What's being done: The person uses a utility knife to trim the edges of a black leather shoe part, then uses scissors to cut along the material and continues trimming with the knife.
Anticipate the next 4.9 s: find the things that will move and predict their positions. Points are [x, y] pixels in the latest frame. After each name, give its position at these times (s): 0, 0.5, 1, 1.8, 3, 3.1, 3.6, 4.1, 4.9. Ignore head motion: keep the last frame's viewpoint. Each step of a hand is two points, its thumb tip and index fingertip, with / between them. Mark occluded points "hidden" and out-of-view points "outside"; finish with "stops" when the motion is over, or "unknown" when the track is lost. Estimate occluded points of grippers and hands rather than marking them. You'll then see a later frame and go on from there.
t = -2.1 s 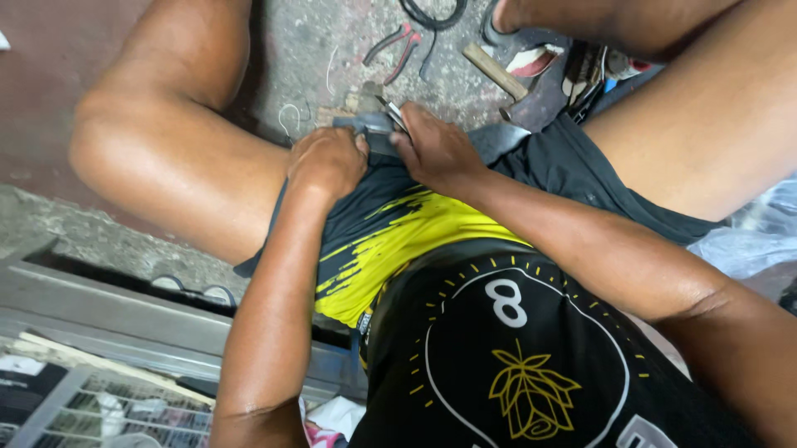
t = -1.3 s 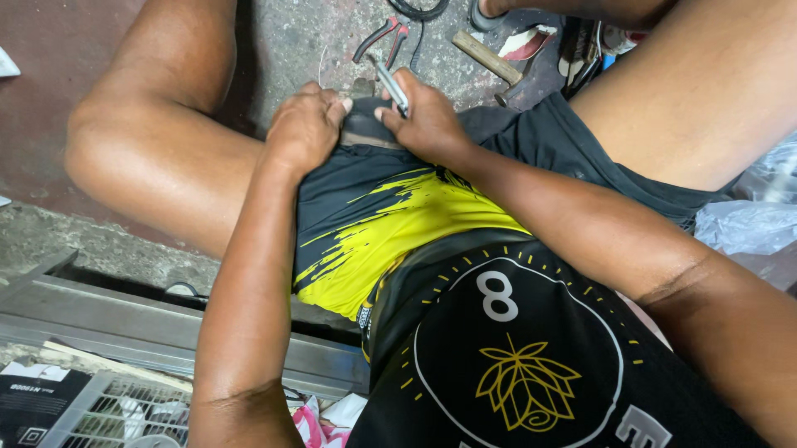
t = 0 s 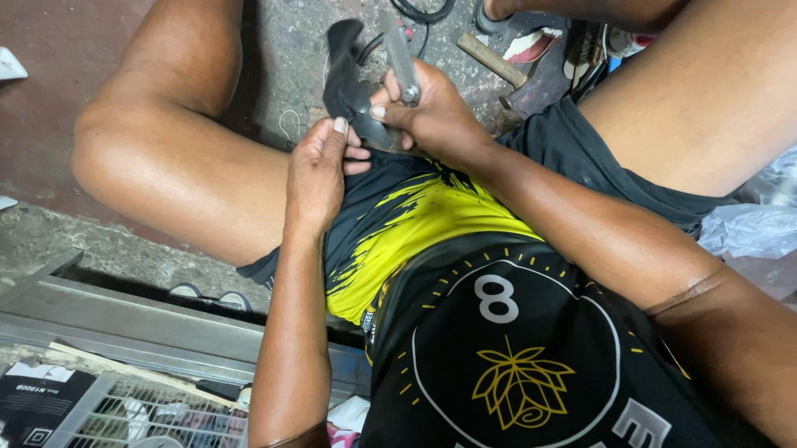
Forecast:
black leather piece: [349, 90] [337, 92] [323, 87] [324, 86] [324, 89] [325, 88] [322, 90] [324, 88] [327, 83]
silver utility knife: [401, 62] [389, 68] [392, 113] [392, 128] stops
left hand: [342, 120]/[358, 139] [356, 124]/[354, 124] [357, 126]/[349, 122] [359, 130]/[349, 122] [371, 139]/[354, 113] [372, 140]/[355, 115] [371, 138]/[354, 113] [371, 135]/[360, 113] [367, 130]/[354, 126]
right hand: [375, 113]/[390, 97] [375, 111]/[390, 98] [402, 120]/[410, 121] [403, 142]/[404, 129] [403, 156]/[407, 149] [407, 155]/[410, 151] [395, 149]/[410, 163] [399, 146]/[410, 145] [403, 141]/[407, 133]

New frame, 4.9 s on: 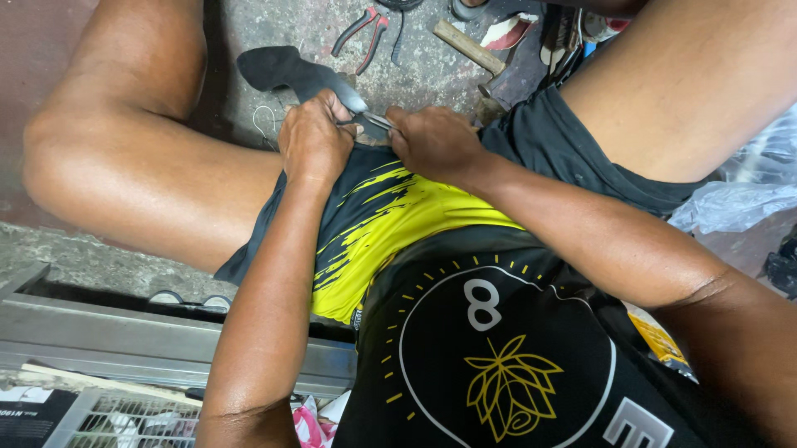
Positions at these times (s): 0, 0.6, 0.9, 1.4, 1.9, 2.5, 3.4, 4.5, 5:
black leather piece: [311, 78] [314, 81] [316, 81] [317, 76] [342, 104] [359, 82] [441, 104] [399, 93] [405, 85]
silver utility knife: [380, 122] [371, 118] [374, 115] [387, 120] [396, 137] [407, 28] outside [452, 5] [454, 4]
left hand: [354, 126]/[342, 123] [354, 126]/[342, 124] [356, 127]/[343, 124] [355, 125]/[338, 115] [355, 130]/[348, 76] [367, 103]/[350, 77] [433, 135]/[430, 98] [390, 119]/[352, 107] [389, 117]/[382, 81]
right hand: [391, 136]/[395, 128] [385, 121]/[377, 111] [390, 123]/[385, 116] [399, 135]/[399, 121] [384, 156]/[388, 137] [392, 99]/[399, 68] [475, 102]/[465, 51] [441, 108]/[414, 56] [430, 108]/[423, 53]

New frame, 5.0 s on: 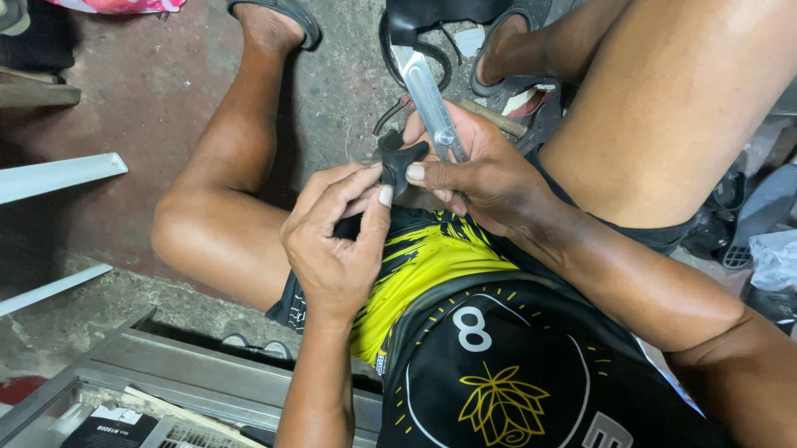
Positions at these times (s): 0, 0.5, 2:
black leather piece: [395, 164] [400, 168] [367, 190]
silver utility knife: [430, 105] [430, 109] [409, 180]
left hand: [383, 189]/[375, 165] [386, 191]/[380, 175] [367, 192]/[365, 179]
right hand: [416, 179]/[411, 138] [418, 177]/[412, 139] [416, 194]/[418, 183]

